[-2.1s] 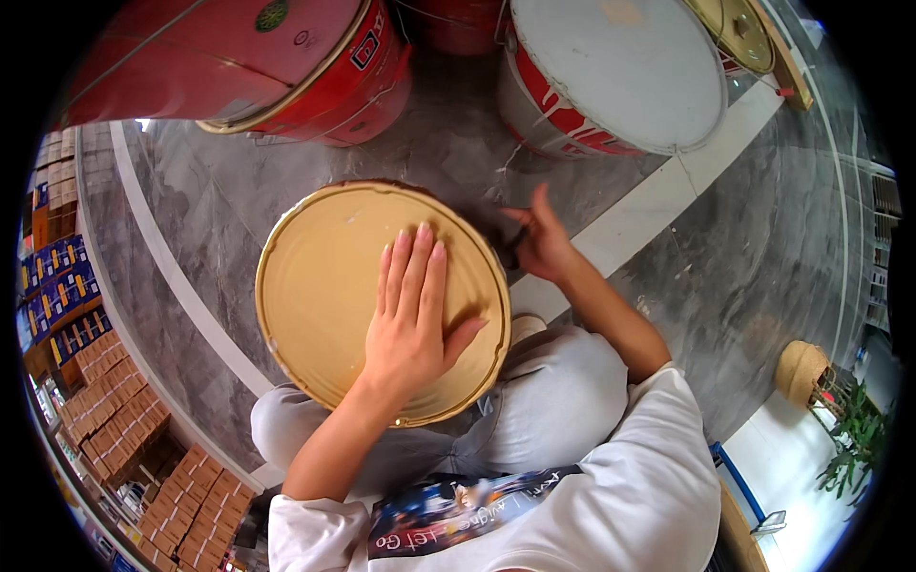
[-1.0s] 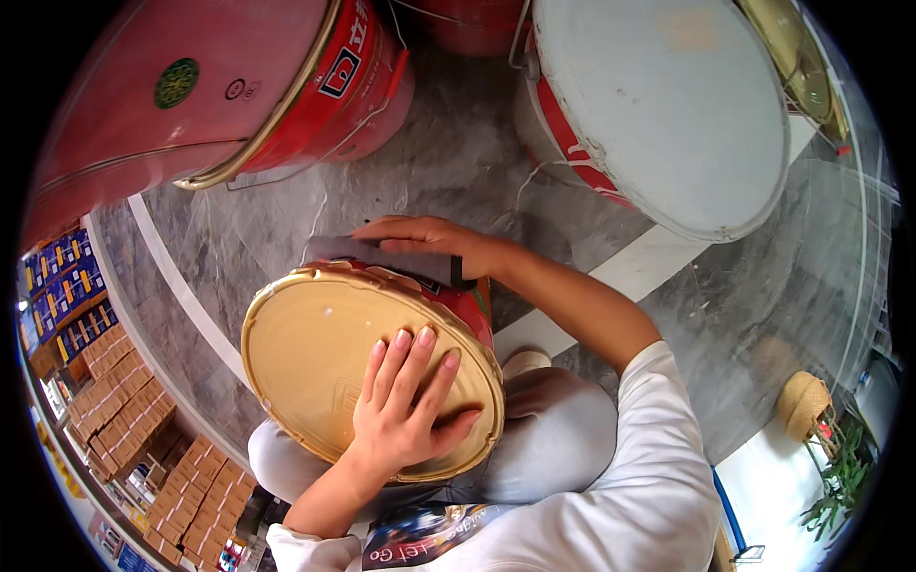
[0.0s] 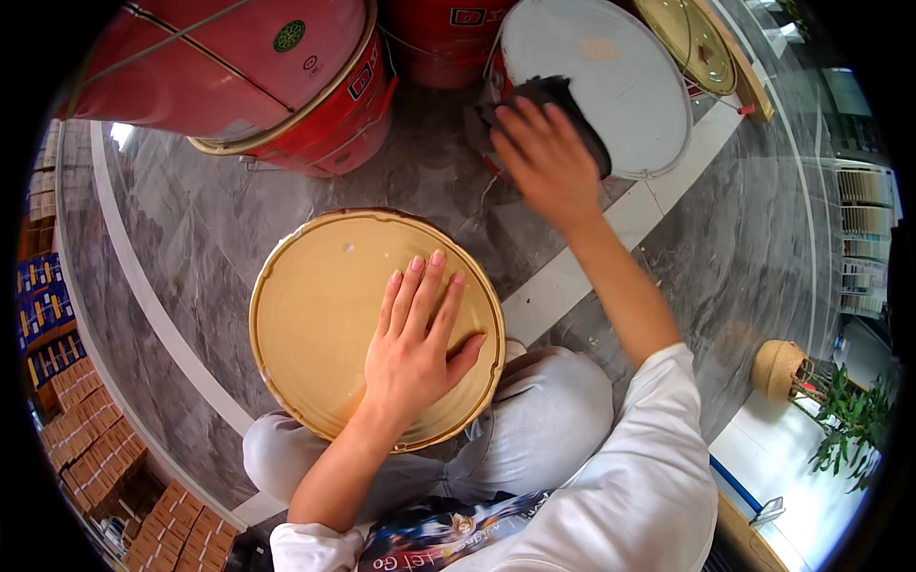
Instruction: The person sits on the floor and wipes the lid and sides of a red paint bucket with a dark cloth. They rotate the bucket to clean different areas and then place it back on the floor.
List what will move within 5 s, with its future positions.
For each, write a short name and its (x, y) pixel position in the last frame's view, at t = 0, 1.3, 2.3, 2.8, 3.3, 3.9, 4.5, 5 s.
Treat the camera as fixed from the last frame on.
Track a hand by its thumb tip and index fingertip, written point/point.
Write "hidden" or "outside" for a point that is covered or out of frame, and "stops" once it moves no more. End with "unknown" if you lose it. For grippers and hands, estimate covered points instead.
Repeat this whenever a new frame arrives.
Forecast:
dark gray cloth: (551, 122) (555, 213) (529, 191) (519, 157) (492, 142) (515, 166) (542, 174) (587, 137)
thin piece of white string: hidden hidden hidden hidden hidden (483, 192) (491, 200) (577, 296)
left hand: (473, 336)/(460, 274) (492, 322)/(473, 265) (538, 251)/(526, 242) (491, 219)/(481, 206) (458, 232)/(457, 220) (455, 230)/(461, 217) (512, 189)/(499, 162) (494, 355)/(445, 294)
right hand: (523, 157)/(509, 136) (536, 252)/(534, 246) (537, 213)/(520, 201) (511, 186)/(497, 163) (482, 175)/(475, 159) (511, 209)/(509, 201) (503, 203)/(486, 199) (610, 78)/(560, 42)

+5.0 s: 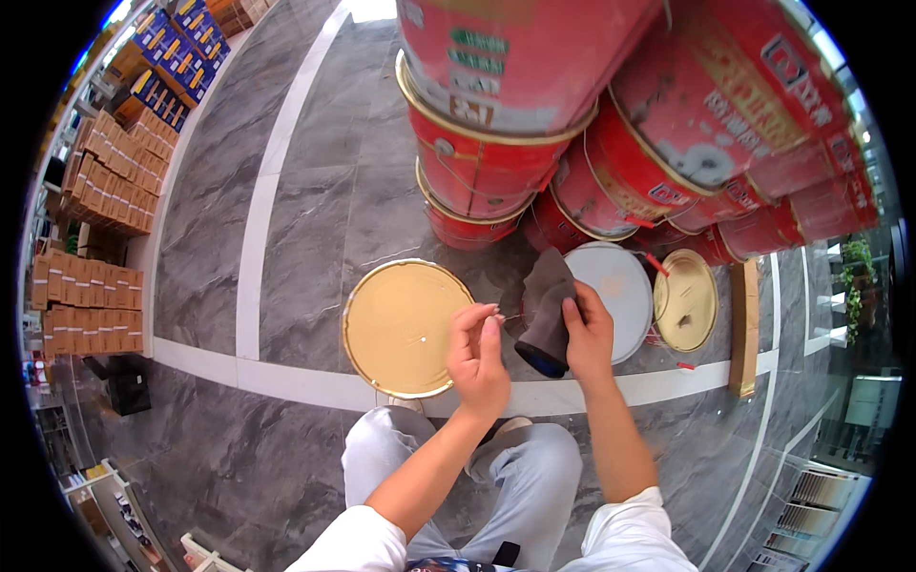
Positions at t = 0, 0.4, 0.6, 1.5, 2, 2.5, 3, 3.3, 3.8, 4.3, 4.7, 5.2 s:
dark gray cloth: (545, 312) (576, 350) (568, 312) (309, 122) (330, 99) (308, 82) outside (411, 51) (406, 37) outside outside (470, 16)
thin piece of white string: (508, 316) (442, 338) hidden hidden hidden hidden hidden hidden hidden hidden hidden hidden
left hand: (490, 323)/(491, 308) (445, 356)/(462, 336) (303, 354)/(322, 335) (178, 84)/(191, 80) (312, 3)/(319, 2) outside outside outside outside outside outside outside
right hand: (564, 300)/(562, 281) (606, 343)/(605, 307) (622, 308)/(618, 264) (338, 111)/(364, 99) (350, 92)/(375, 98) (305, 85)/(340, 100) outside/(449, 3) (424, 48)/(475, 99) (428, 32)/(490, 78) outside outside/(472, 19) (417, 15)/(488, 56)

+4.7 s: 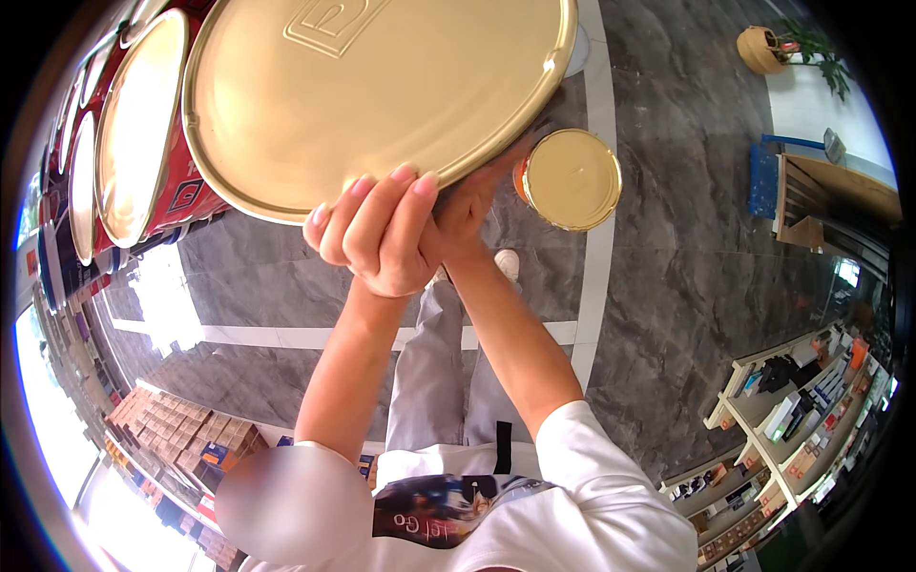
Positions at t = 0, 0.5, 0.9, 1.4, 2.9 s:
dark gray cloth: (479, 172) (505, 118) (524, 81) (495, 63) (503, 91)
left hand: (421, 189)/(423, 185) (448, 188)/(439, 173) (513, 159)/(517, 140) (492, 115)/(485, 96) (506, 133)/(511, 105)
right hand: (470, 173)/(513, 116) (474, 161)/(480, 111) (512, 112)/(499, 66) (504, 111)/(496, 53) (520, 108)/(489, 83)

